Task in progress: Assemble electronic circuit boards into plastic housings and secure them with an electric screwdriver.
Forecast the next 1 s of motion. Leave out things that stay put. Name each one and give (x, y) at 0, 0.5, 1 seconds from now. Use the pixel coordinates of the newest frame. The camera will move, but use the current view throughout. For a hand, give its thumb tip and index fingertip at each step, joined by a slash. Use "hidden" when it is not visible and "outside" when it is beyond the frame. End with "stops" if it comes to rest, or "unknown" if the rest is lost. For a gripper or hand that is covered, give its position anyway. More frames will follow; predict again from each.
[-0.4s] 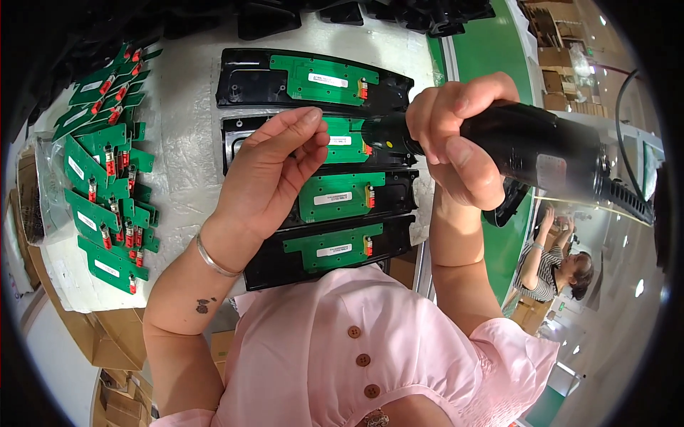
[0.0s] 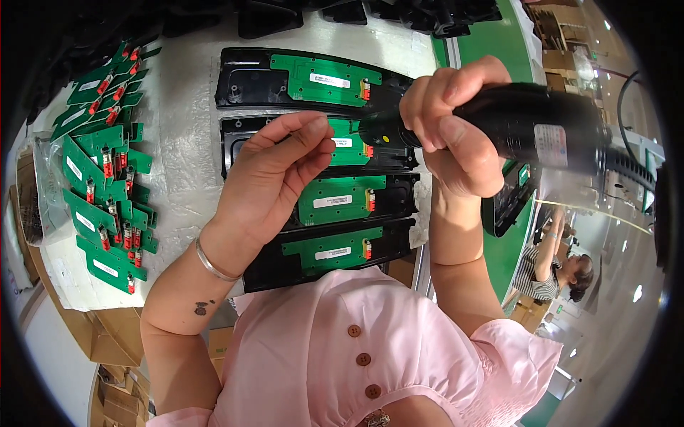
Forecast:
black electric screwdriver: (494, 125) (505, 246) (514, 156)
left hand: (309, 123)/(319, 115) (332, 156)/(349, 155) (340, 153)/(373, 168)
right hand: (451, 123)/(458, 85) (568, 320)/(605, 294) (522, 147)/(538, 100)

